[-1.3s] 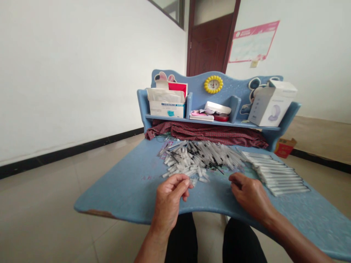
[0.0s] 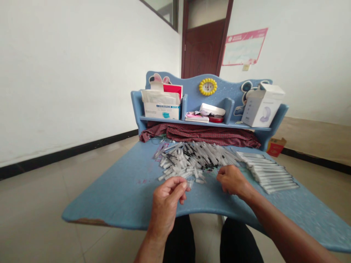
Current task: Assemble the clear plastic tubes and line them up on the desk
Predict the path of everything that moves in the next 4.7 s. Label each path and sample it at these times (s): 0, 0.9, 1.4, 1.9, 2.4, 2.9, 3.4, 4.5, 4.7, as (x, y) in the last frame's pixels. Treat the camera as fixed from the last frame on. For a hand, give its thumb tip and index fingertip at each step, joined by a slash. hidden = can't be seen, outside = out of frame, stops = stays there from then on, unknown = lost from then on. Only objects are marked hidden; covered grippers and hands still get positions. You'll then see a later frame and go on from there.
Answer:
clear plastic pen tube: hidden (204, 156) (202, 147) (217, 149) (207, 190) (207, 194) (214, 185) (198, 168) (199, 168)
left hand: (187, 183)/(187, 184) (186, 183)/(186, 184) (186, 183)/(186, 183) (185, 181)/(185, 181) (179, 178)/(180, 179) (181, 179)/(182, 181) (190, 186)/(190, 188) (188, 183)/(186, 184) (187, 183)/(187, 184)
right hand: (220, 178)/(218, 184) (215, 171)/(212, 176) (215, 165)/(215, 169) (225, 170)/(225, 175) (226, 202)/(231, 211) (228, 205)/(235, 214) (238, 189)/(246, 194) (213, 171)/(212, 172) (214, 169)/(212, 170)

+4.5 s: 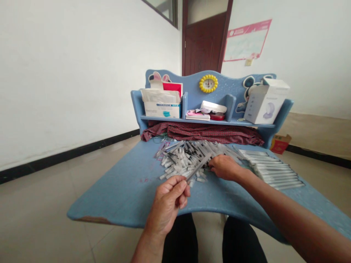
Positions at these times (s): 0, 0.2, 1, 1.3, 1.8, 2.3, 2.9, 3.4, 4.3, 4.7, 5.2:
clear plastic pen tube: (198, 167) (199, 167) (203, 170) (203, 172) (208, 177) (211, 179) (211, 179) (211, 179) (210, 177) (213, 168) (210, 152)
left hand: (188, 182)/(186, 183) (187, 182)/(187, 183) (190, 183)/(189, 184) (190, 184)/(190, 184) (192, 187)/(192, 188) (194, 187)/(194, 189) (194, 187)/(194, 189) (194, 187)/(194, 189) (196, 187)/(195, 187) (201, 174)/(200, 176) (204, 143)/(204, 149)
right hand: (214, 169)/(213, 171) (215, 167)/(213, 168) (220, 157)/(218, 154) (220, 159)/(219, 158) (225, 170)/(230, 175) (228, 170)/(230, 175) (228, 169)/(231, 178) (229, 171)/(232, 180) (220, 165)/(232, 175) (222, 165)/(221, 164) (218, 155)/(220, 159)

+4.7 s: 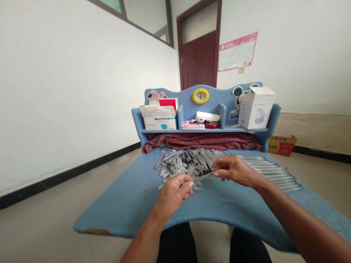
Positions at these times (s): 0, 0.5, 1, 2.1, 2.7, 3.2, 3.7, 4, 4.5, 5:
clear plastic pen tube: (205, 176) (203, 161) (204, 170) (245, 155) hidden hidden hidden hidden hidden hidden
thin black pen refill: hidden hidden hidden hidden hidden hidden hidden hidden (202, 161) (204, 154)
left hand: (193, 183)/(193, 185) (197, 153)/(198, 158) (203, 159)/(205, 166) (198, 158)/(197, 158) (188, 152)/(187, 153) (186, 155)/(187, 157) (189, 159)/(193, 151) (187, 159)/(190, 159) (185, 158)/(188, 157) (184, 160)/(188, 160)
right hand: (213, 174)/(214, 172) (210, 163)/(214, 167) (208, 173)/(212, 179) (254, 159)/(254, 162) (258, 158)/(255, 160) (212, 156)/(216, 156) (200, 155)/(203, 160) (199, 163)/(203, 164) (209, 166)/(211, 168) (219, 151)/(220, 157)

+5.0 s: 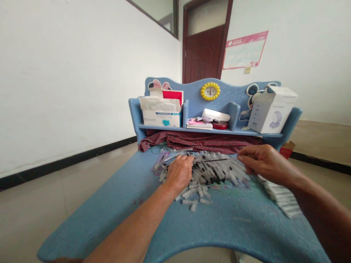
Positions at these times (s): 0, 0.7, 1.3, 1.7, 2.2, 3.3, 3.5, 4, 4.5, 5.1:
clear plastic pen tube: hidden hidden hidden hidden (231, 168) (214, 171) (214, 172) stops
thin black pen refill: (218, 160) (222, 161) (209, 162) hidden hidden hidden hidden hidden hidden hidden
left hand: (191, 164)/(194, 164) (196, 167)/(199, 168) (203, 169)/(204, 165) (200, 165)/(201, 164) (201, 168)/(202, 166) (206, 175)/(207, 175) (206, 177)/(207, 177) (208, 178)/(207, 180) stops
right hand: (239, 158)/(239, 166) (242, 158)/(243, 166) (214, 163)/(222, 171) (232, 162)/(232, 165) (232, 166)/(230, 168) (220, 171)/(219, 172) (221, 172)/(219, 174) (220, 170)/(220, 175) (222, 173)/(222, 178) (222, 173)/(223, 178)

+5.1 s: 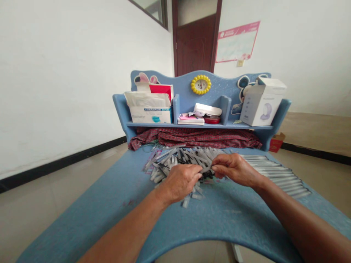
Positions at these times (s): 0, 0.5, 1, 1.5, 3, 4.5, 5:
clear plastic pen tube: (207, 169) (207, 169) (206, 168) (205, 166) (200, 167) (218, 196) (219, 195)
left hand: (201, 176)/(201, 177) (198, 173)/(198, 175) (199, 173)/(199, 174) (198, 172)/(199, 172) (195, 171)/(194, 173) (195, 181)/(196, 183) (196, 183)/(197, 185)
right hand: (213, 169)/(214, 173) (211, 168)/(213, 170) (211, 163)/(217, 174) (208, 163)/(216, 174) (209, 168)/(209, 168) (234, 202)/(231, 204) (235, 204)/(233, 206)

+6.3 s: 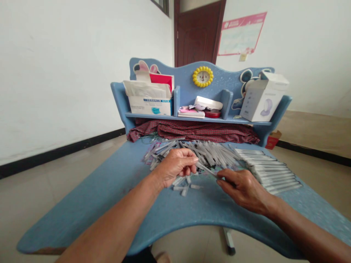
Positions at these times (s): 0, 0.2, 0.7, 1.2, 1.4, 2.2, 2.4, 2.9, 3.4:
clear plastic pen tube: (207, 170) (208, 171) (207, 171) (209, 162) (235, 153) hidden hidden hidden hidden
left hand: (200, 161)/(197, 163) (201, 162)/(197, 164) (201, 161)/(197, 164) (203, 156)/(201, 159) (202, 155)/(200, 159) (199, 158)/(198, 162) (198, 158)/(197, 161) (194, 155)/(194, 159) (193, 156)/(193, 160)
right hand: (220, 183)/(217, 183) (219, 183)/(218, 186) (215, 180)/(217, 188) (222, 166)/(225, 170) (244, 154)/(243, 156) unknown

